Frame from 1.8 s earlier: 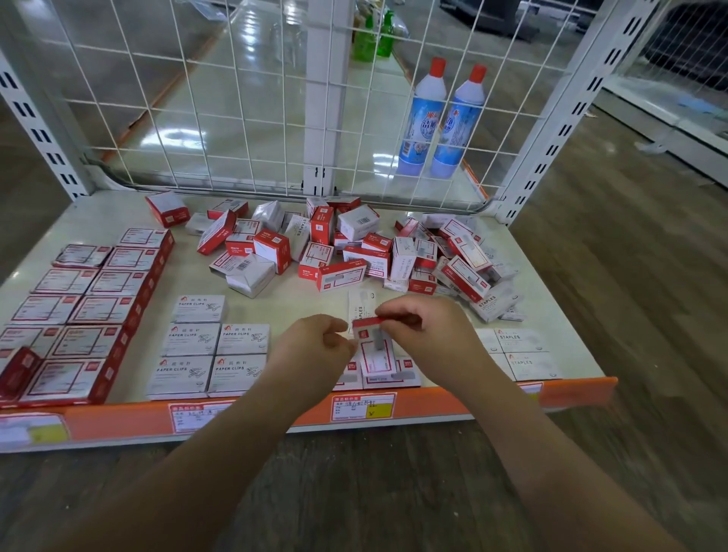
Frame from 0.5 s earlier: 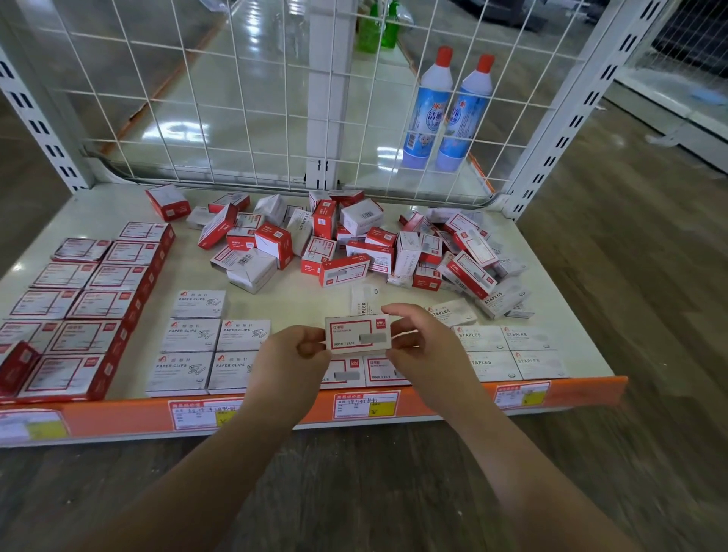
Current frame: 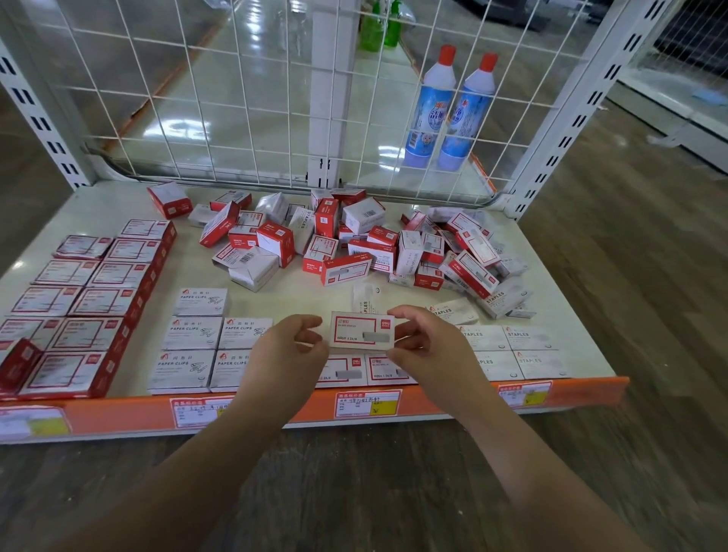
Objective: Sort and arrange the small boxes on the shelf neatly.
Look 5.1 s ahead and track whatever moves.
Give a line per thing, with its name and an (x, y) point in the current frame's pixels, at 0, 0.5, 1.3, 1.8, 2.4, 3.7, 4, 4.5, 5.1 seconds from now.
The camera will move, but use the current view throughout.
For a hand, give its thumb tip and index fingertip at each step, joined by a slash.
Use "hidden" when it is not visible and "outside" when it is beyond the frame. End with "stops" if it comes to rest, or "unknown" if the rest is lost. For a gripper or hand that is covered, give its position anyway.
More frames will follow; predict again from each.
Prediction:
red and white staple box: (362, 330) (339, 332) (338, 338) (338, 339) (338, 339) (330, 342) stops
red and white staple box: (346, 269) (346, 269) (346, 269) (346, 269) (346, 269) (344, 266) (342, 268) (341, 263) (353, 327)
left hand: (323, 332)/(321, 312) (305, 325)/(308, 296) (331, 338)/(332, 304) (333, 340)/(335, 303) (332, 340)/(334, 302) (298, 300)/(297, 279) (306, 303)/(302, 291) (307, 301)/(309, 287) (333, 327)/(331, 299)
right hand: (381, 346)/(378, 314) (361, 336)/(354, 309) (361, 338)/(351, 318) (361, 338)/(352, 319) (361, 338)/(351, 318) (365, 268)/(357, 246) (358, 267)/(353, 248) (362, 260)/(357, 252) (372, 316)/(364, 308)

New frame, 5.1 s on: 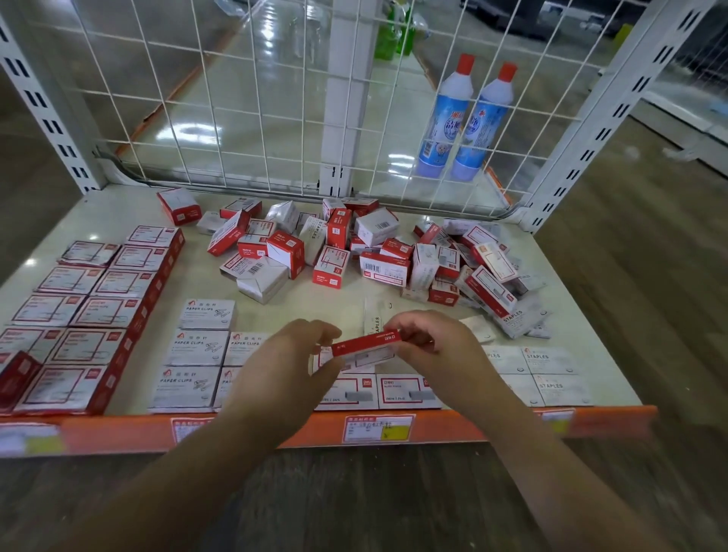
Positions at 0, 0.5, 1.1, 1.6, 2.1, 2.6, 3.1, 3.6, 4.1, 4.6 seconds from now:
red and white staple box: (366, 347) (360, 344) (364, 375) (353, 377) (351, 348) (366, 359) (377, 358) (400, 346) (409, 353) (401, 359)
left hand: (345, 346)/(343, 316) (327, 337)/(333, 342) (330, 330)/(334, 310) (336, 329)/(342, 329) (314, 331)/(320, 327) (334, 365)/(336, 350) (349, 367)/(347, 345) (348, 365)/(344, 329) (374, 374)/(371, 332) (382, 368)/(387, 328)
right hand: (386, 335)/(377, 326) (387, 346)/(380, 330) (380, 346)/(375, 350) (371, 356)/(358, 350) (356, 371)/(369, 326) (382, 365)/(381, 326) (393, 368)/(390, 327) (413, 357)/(410, 331) (429, 363)/(422, 329) (418, 350)/(415, 329)

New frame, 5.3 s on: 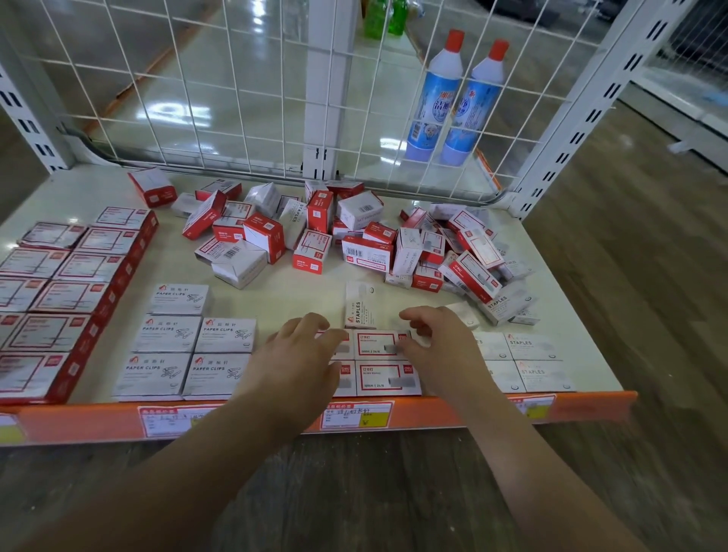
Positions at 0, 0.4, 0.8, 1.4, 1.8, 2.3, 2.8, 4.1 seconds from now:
red and white staple box: (475, 277) (475, 277) (475, 277) (475, 277) (475, 276) (475, 280) (422, 320) (371, 342)
left hand: (350, 349)/(353, 310) (342, 342)/(346, 319) (408, 355)/(412, 322) (415, 351)/(417, 324) (420, 345)/(418, 329) (419, 355)/(423, 322) (354, 326)/(358, 321) (336, 345)/(335, 333)
right hand: (396, 332)/(396, 306) (393, 312)/(391, 292) (457, 316)/(458, 294) (472, 303)/(477, 285) (480, 289)/(493, 266) (477, 297)/(492, 282) (426, 334)/(443, 317) (387, 354)/(388, 312)

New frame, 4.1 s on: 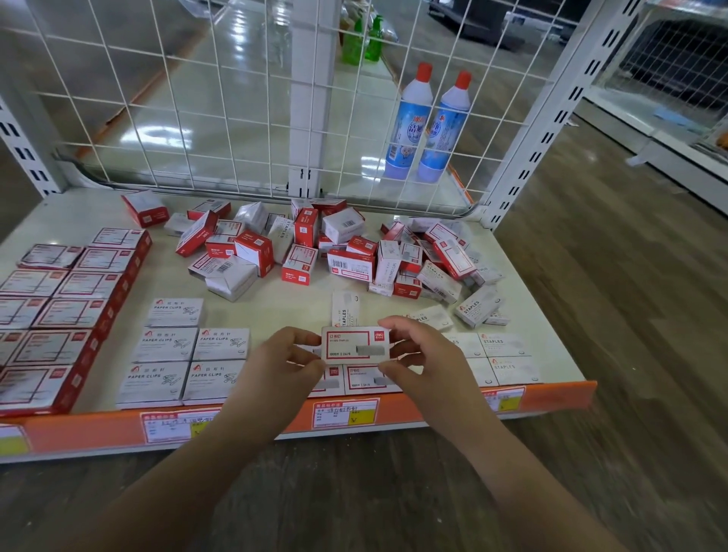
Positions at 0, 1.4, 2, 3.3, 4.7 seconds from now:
red and white staple box: (356, 344) (312, 317) stops
white staples box: (345, 308) (345, 308) (347, 305) (346, 293) (349, 295)
left hand: (325, 348)/(323, 337) (309, 320)/(314, 287) (309, 315)/(314, 284) (306, 320)/(310, 296) (320, 324)/(325, 301)
right hand: (371, 354)/(371, 316) (340, 319)/(334, 296) (348, 314)/(345, 294) (345, 317)/(327, 304) (354, 331)/(347, 312)

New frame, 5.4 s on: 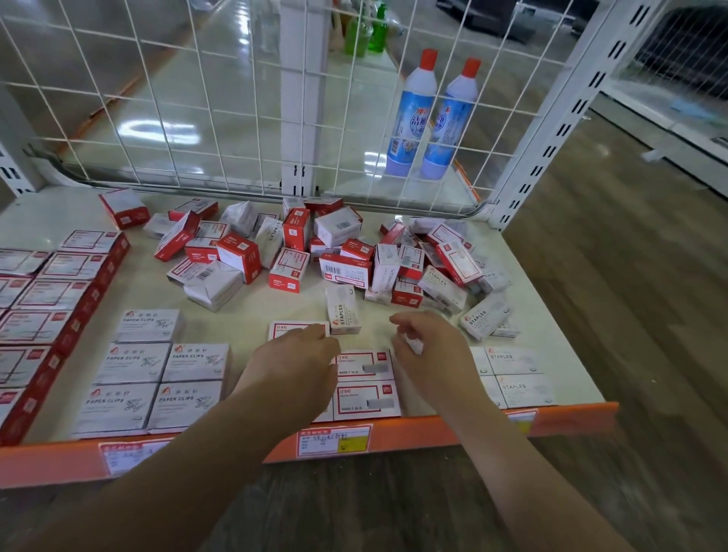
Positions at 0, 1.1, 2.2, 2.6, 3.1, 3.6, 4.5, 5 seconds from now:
red and white staple box: (458, 261) (460, 261) (399, 332) (369, 340) (361, 372) (370, 320) (355, 343) (356, 338)
left hand: (350, 353)/(350, 333) (428, 332)/(436, 307) (358, 323)/(359, 337) (334, 317)/(338, 338) (352, 343)/(343, 345) (343, 348)/(342, 339) (327, 350)/(323, 333) (322, 343)/(323, 328)
right hand: (394, 329)/(387, 308) (463, 274)/(474, 268) (402, 350)/(416, 326) (368, 371)/(390, 335) (373, 335)/(353, 318) (403, 303)/(398, 292) (380, 352)/(374, 317) (381, 351)/(377, 313)

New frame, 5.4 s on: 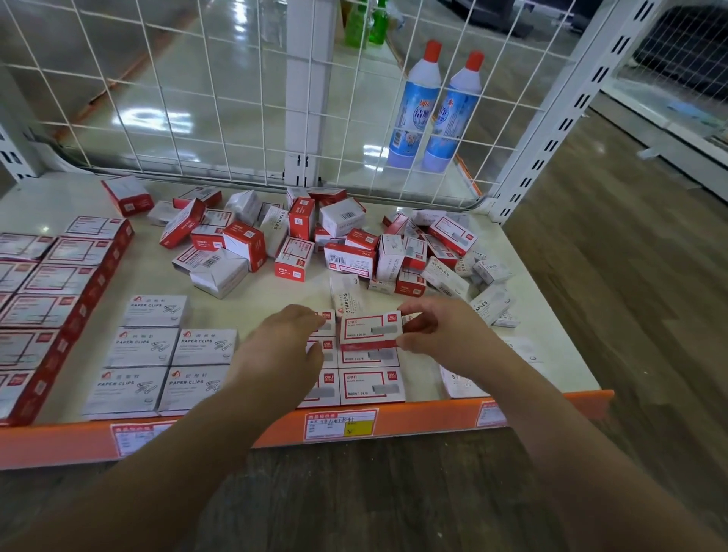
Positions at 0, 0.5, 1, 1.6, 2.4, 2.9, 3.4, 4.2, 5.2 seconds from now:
left hand: (326, 330)/(327, 298) (336, 325)/(343, 296) (337, 326)/(343, 299) (343, 328)/(352, 295) (337, 327)/(345, 299) (338, 333)/(350, 303) (336, 345)/(345, 310) (400, 330)/(406, 317) (430, 293)/(429, 281)
right hand: (391, 335)/(382, 319) (389, 328)/(383, 318) (392, 328)/(384, 319) (380, 332)/(387, 310) (374, 327)/(369, 303) (377, 333)/(367, 306) (396, 327)/(389, 300) (510, 312)/(492, 301) (506, 307)/(489, 277)

